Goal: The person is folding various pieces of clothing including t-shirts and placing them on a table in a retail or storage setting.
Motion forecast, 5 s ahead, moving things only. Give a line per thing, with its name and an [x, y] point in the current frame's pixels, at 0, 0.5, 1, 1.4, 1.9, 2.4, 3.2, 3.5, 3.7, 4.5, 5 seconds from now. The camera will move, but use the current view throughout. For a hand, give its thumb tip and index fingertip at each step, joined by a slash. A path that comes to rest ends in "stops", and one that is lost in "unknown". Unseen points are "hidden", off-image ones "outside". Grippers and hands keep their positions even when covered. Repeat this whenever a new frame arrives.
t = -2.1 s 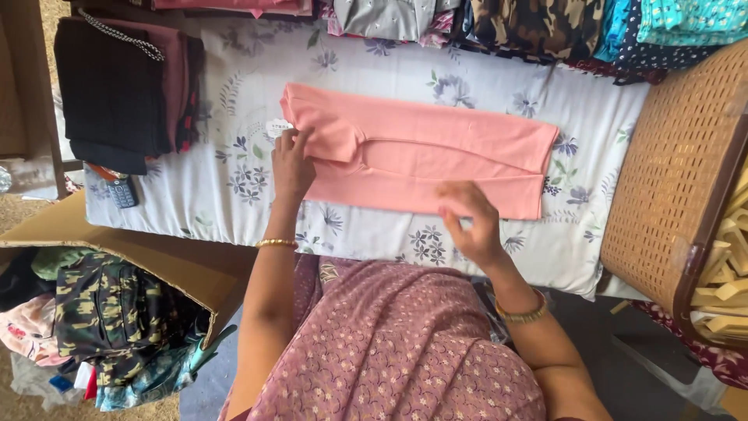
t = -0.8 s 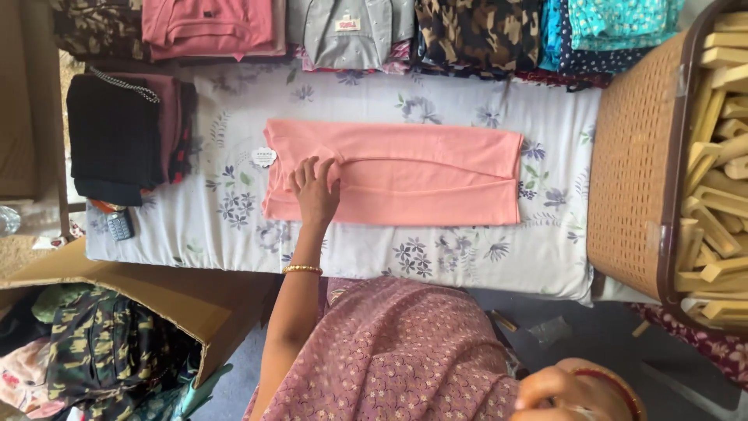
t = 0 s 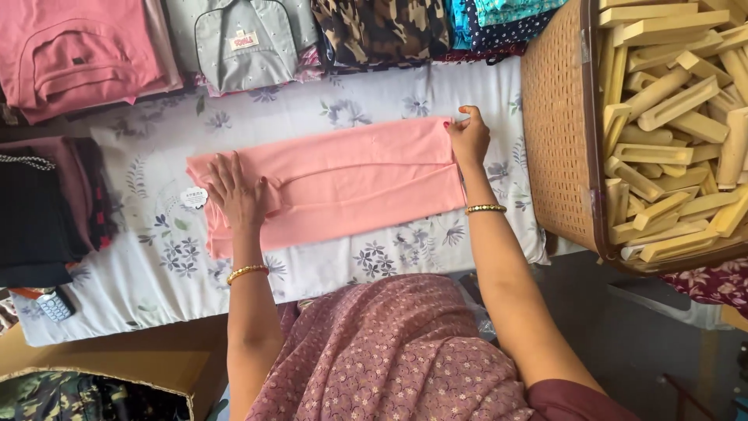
pink t-shirt with cloud-shaped tag: [333, 185] [331, 179] [329, 180] [333, 176] [330, 173] [327, 169] [335, 176] [334, 177] [333, 176] [277, 188] [250, 186]
left hand: [264, 179]/[233, 153] [264, 177]/[234, 152] [263, 176]/[234, 153] [263, 175]/[236, 152] [268, 178]/[240, 152] [296, 184]/[282, 158] [304, 187]/[292, 163] [304, 186]/[293, 164] [304, 186]/[292, 163] [258, 186]/[286, 164] [198, 196]/[235, 170]
right hand: [446, 123]/[460, 112] [450, 117]/[458, 104] [439, 118]/[448, 103] [452, 119]/[462, 101] [442, 177]/[452, 166] [437, 141]/[449, 142] [432, 155]/[444, 134] [438, 153]/[460, 138] [435, 153]/[451, 149] [298, 201]/[296, 179] [235, 216]/[215, 183]

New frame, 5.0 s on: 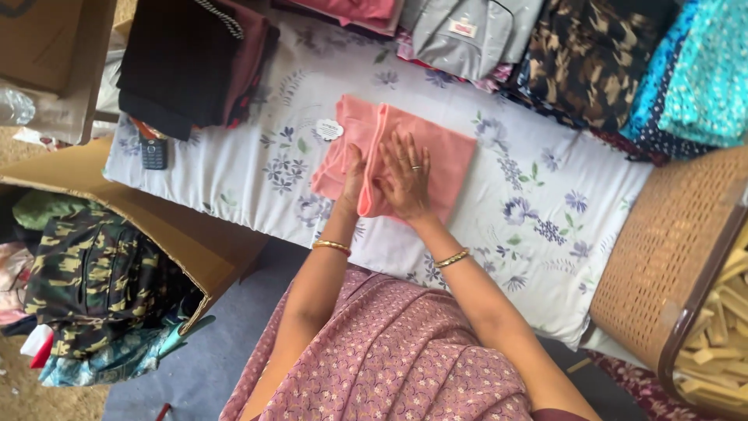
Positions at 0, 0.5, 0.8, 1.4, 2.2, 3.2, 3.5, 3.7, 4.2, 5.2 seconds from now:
pink t-shirt with cloud-shaped tag: [400, 161] [397, 159] [394, 162] [393, 163] [458, 186] outside outside outside outside outside
left hand: [350, 145]/[389, 140] [303, 127]/[329, 123] [306, 162]/[306, 157] [332, 179]/[321, 171] [397, 187]/[408, 176] outside outside outside outside unknown
right hand: [373, 180]/[380, 144] [334, 159]/[342, 124] [356, 109]/[362, 88] [403, 101]/[406, 93] [549, 210]/[545, 199] outside outside outside [395, 104]/[391, 86] [414, 152]/[414, 137]

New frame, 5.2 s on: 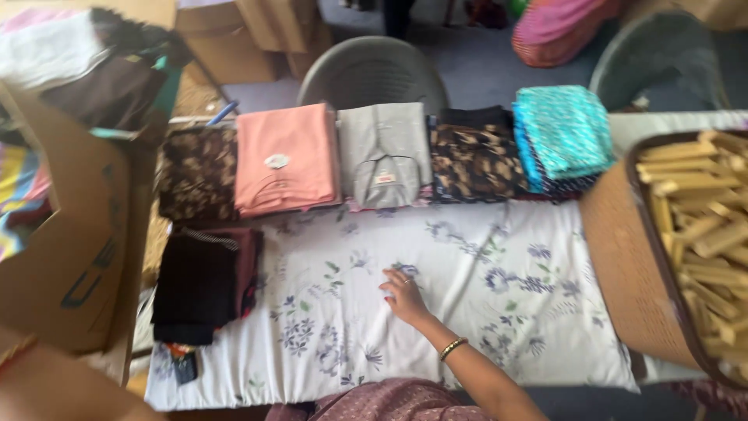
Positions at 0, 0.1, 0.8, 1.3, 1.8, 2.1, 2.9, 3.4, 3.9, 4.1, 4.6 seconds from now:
pink t-shirt with Champion logo: hidden hidden [574, 307] [526, 248] [451, 268] [441, 266] [497, 297] [534, 298] [456, 254] [447, 222] [439, 270]
right hand: [388, 298]/[382, 286] [398, 304]/[391, 293] [491, 299]/[498, 271] [591, 240]/[574, 224] [490, 256]/[491, 249] [423, 247]/[430, 231] [536, 312]/[533, 308] [665, 280]/[669, 273] [578, 221]/[574, 211] [565, 191]/[564, 182] [553, 311]/[549, 309]

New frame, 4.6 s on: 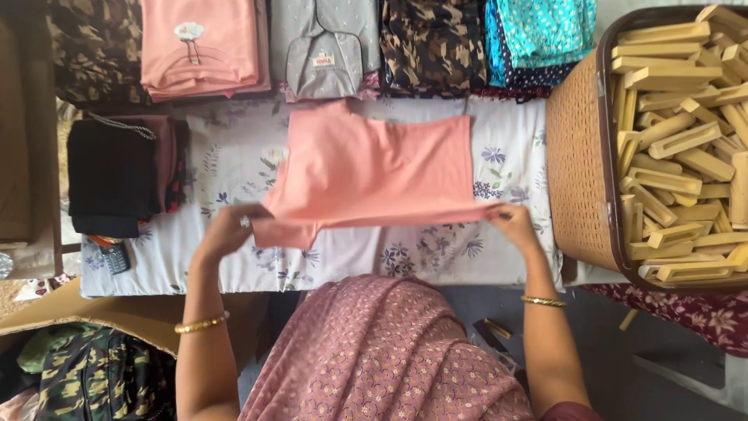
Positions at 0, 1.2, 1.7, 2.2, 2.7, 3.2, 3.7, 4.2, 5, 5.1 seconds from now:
pink t-shirt with Champion logo: [374, 170] [371, 192] [376, 195] [372, 189] [372, 209] [367, 193] [355, 190] [355, 188] [352, 174] [354, 177]
left hand: [256, 226]/[268, 216] [266, 213]/[253, 203] [308, 141]/[295, 138] [278, 122]/[273, 108] [253, 179]/[263, 154] [252, 152]/[256, 147] [265, 205]/[250, 182] [285, 266]/[280, 269] [256, 214]/[240, 211] [261, 211]/[244, 210]
right hand: [494, 214]/[489, 212] [506, 209]/[510, 200] [444, 131]/[444, 118] [455, 127]/[457, 123] [464, 158]/[461, 147] [465, 147]/[465, 140] [437, 194]/[439, 180] [439, 220]/[439, 215] [445, 222]/[441, 206] [445, 218]/[441, 204]

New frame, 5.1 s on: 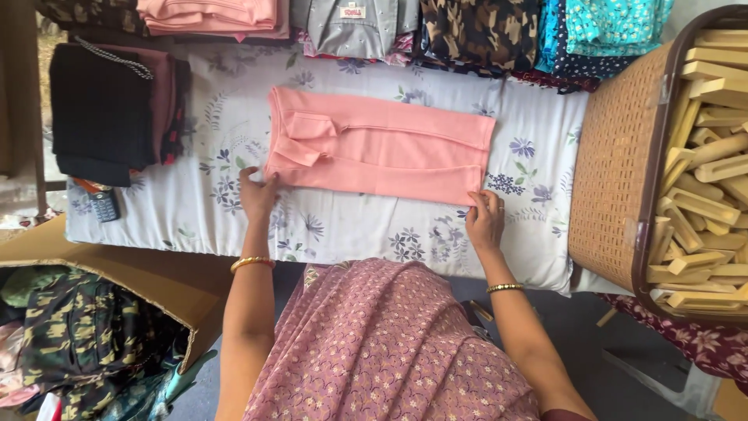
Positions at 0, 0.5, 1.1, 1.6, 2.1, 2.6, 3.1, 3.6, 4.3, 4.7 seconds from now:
pink t-shirt with Champion logo: [380, 151] [383, 157] [389, 159] [390, 156] [392, 162] [382, 161] [390, 161] [383, 166] stops
left hand: [276, 175]/[257, 171] [274, 189]/[257, 175] [304, 180]/[304, 176] [300, 177]/[301, 175] [329, 160]/[328, 139] [315, 145]/[308, 121] [288, 109]/[275, 89] [286, 103]/[276, 89] [365, 179]/[365, 154] [373, 188]/[375, 163]
right hand: [473, 209]/[471, 194] [484, 207]/[477, 197] [333, 147]/[323, 130] [340, 168]/[323, 152] [434, 190]/[430, 178] [480, 164]/[480, 152] [492, 150]/[495, 139] [489, 134]/[494, 125] [470, 170]/[490, 136] [476, 180]/[482, 144]

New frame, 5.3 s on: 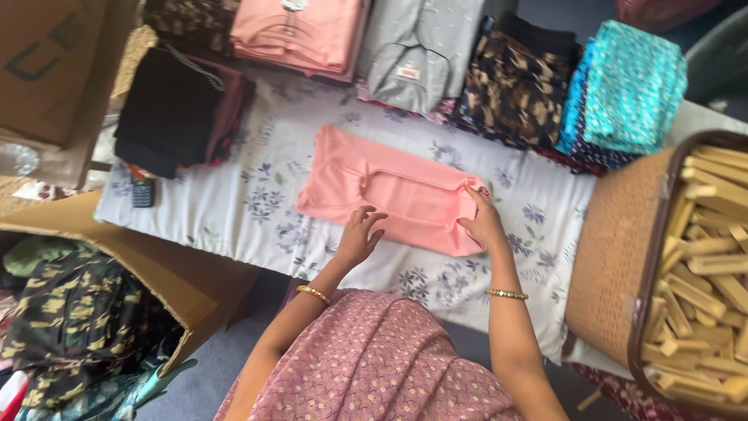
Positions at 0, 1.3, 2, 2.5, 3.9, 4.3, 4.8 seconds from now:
pink t-shirt with Champion logo: [395, 193] [348, 181] [431, 149] [426, 210] [425, 216] stops
left hand: [381, 231]/[384, 215] [307, 209]/[293, 206] [395, 130]/[395, 116] [370, 240]/[380, 237] [402, 164]/[399, 151] [392, 162]/[394, 151] [392, 154]/[391, 149]
right hand: [456, 220]/[466, 185] [325, 135]/[318, 120] [495, 143]/[496, 137] [455, 270]/[451, 265] [480, 186]/[482, 182] [481, 186]/[486, 181] [485, 189]/[493, 187]

